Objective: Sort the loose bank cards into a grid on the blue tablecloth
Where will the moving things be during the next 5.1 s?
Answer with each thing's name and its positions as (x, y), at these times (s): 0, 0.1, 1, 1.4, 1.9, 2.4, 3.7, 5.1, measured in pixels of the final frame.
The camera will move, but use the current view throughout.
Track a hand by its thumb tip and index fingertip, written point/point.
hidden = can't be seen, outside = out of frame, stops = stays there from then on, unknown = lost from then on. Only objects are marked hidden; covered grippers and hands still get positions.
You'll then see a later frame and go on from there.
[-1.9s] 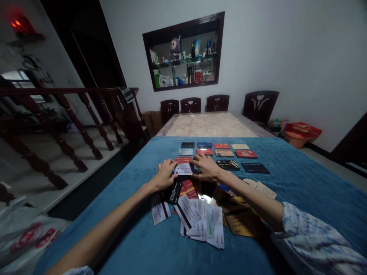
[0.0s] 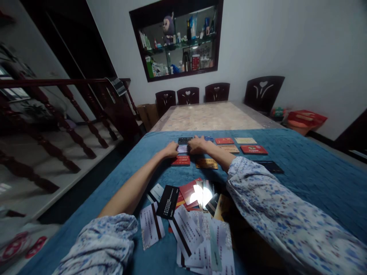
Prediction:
black bank card with white text: (168, 202) (168, 202) (168, 202) (168, 202) (168, 202) (168, 202) (160, 192) (156, 188)
left hand: (175, 154)/(178, 152) (175, 154)/(178, 152) (175, 154)/(180, 149) (174, 153)/(176, 143) (167, 163)/(173, 158) (166, 181)/(172, 176) (160, 180)/(160, 182) (152, 179)/(152, 184)
right hand: (193, 152)/(190, 150) (192, 152)/(189, 149) (192, 153)/(189, 149) (190, 151)/(188, 147) (184, 163)/(187, 159) (184, 172)/(183, 172) (162, 206)/(167, 191) (165, 187)/(167, 186)

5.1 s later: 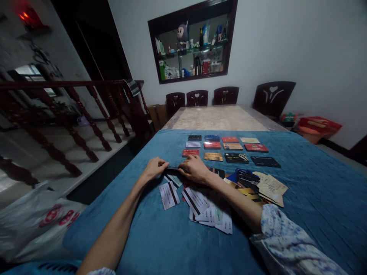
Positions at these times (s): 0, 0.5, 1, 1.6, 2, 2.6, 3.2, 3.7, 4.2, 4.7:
black bank card with white text: (172, 170) (174, 164) (179, 162) (179, 162) (179, 162) (180, 162) (183, 161) (187, 154) (191, 147) (193, 140)
left hand: (168, 164)/(167, 169) (166, 166)/(170, 167) (170, 166)/(175, 159) (171, 168)/(175, 159) (171, 168)/(175, 157) (173, 169)/(175, 157) (175, 167)/(178, 156) (180, 160)/(183, 151) (184, 154)/(186, 147) (186, 146)/(188, 141)
right hand: (179, 170)/(180, 171) (184, 161)/(184, 165) (190, 162)/(185, 157) (190, 167)/(184, 157) (191, 166)/(184, 155) (191, 166)/(186, 156) (193, 165)/(190, 157) (196, 160)/(194, 153) (200, 153)/(197, 148) (201, 146)/(199, 142)

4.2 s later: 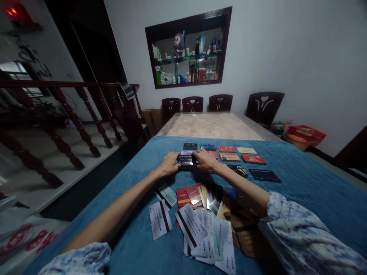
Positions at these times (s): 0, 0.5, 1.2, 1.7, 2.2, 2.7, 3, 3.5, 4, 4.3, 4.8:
black bank card with white text: (186, 159) (189, 150) (190, 144) stops
left hand: (178, 165)/(181, 157) (182, 156)/(184, 150) (183, 149)/(186, 145) (184, 148)/(186, 145) (183, 149)/(186, 148) (183, 149)/(185, 148) (183, 149)/(185, 149) (181, 149)/(185, 144) (184, 154)/(189, 152) (186, 160)/(192, 159) (194, 168)/(201, 167)
right hand: (196, 165)/(193, 159) (197, 157)/(195, 152) (198, 150)/(196, 145) (197, 149)/(196, 145) (197, 149)/(196, 146) (198, 149)/(195, 145) (198, 149)/(195, 146) (200, 148)/(196, 142) (201, 147)/(200, 148) (206, 153)/(205, 154) (214, 166)/(214, 167)

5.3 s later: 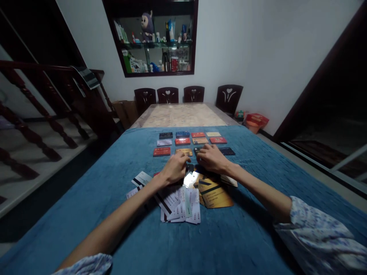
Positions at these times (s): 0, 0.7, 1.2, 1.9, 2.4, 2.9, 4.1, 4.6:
gold bank card: (215, 194) (215, 194) (211, 185) (206, 179) (205, 176) (204, 171) (194, 162) (193, 162)
left hand: (184, 164)/(191, 164) (216, 204)/(212, 188) (206, 182)/(203, 177) (198, 175)/(198, 172) (193, 169)/(196, 170) (197, 170)/(200, 171) (197, 162)/(192, 165) (180, 165)/(185, 159)
right hand: (199, 161)/(199, 162) (212, 169)/(211, 170) (213, 173)/(211, 173) (213, 174)/(209, 172) (213, 172)/(208, 169) (209, 164)/(205, 163) (202, 164)/(199, 165) (203, 163)/(201, 161)

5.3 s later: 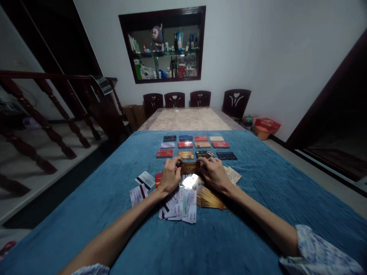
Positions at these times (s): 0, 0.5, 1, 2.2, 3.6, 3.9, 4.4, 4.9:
gold bank card: (190, 167) (189, 166) (189, 165) (185, 154) (185, 154) (185, 153) (188, 153) (188, 153)
left hand: (178, 169)/(183, 164) (179, 172)/(185, 163) (180, 171)/(185, 160) (177, 161)/(181, 154) (177, 161)/(180, 157) (176, 160)/(180, 157) (179, 159)/(183, 157) (193, 164)/(199, 159)
right hand: (202, 168)/(197, 163) (200, 170)/(194, 161) (199, 170)/(194, 160) (194, 160)/(193, 155) (194, 158)/(192, 157) (194, 158)/(192, 156) (201, 155)/(198, 152) (223, 160)/(221, 161)

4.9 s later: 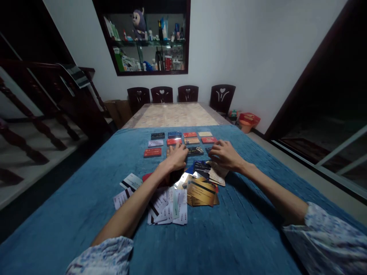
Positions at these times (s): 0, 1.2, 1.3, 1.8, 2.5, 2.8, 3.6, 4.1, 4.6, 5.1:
cream bank card: (220, 169) (229, 171) (229, 170) (229, 169) (233, 165) (235, 163) (231, 162) (232, 160) stops
left hand: (182, 162)/(188, 156) (221, 182)/(214, 177) (221, 182)/(213, 177) (217, 181)/(211, 179) (212, 167)/(210, 170) (208, 165)/(214, 162) (206, 169)/(213, 160) (205, 168)/(211, 158) (205, 167)/(211, 157) (205, 167)/(208, 156)
right hand: (211, 157)/(209, 158) (224, 174)/(216, 167) (225, 177)/(217, 168) (225, 177)/(222, 173) (228, 166)/(223, 167) (230, 162)/(222, 162) (225, 166)/(218, 159) (225, 165)/(217, 157) (223, 168)/(218, 156) (222, 168)/(216, 156)

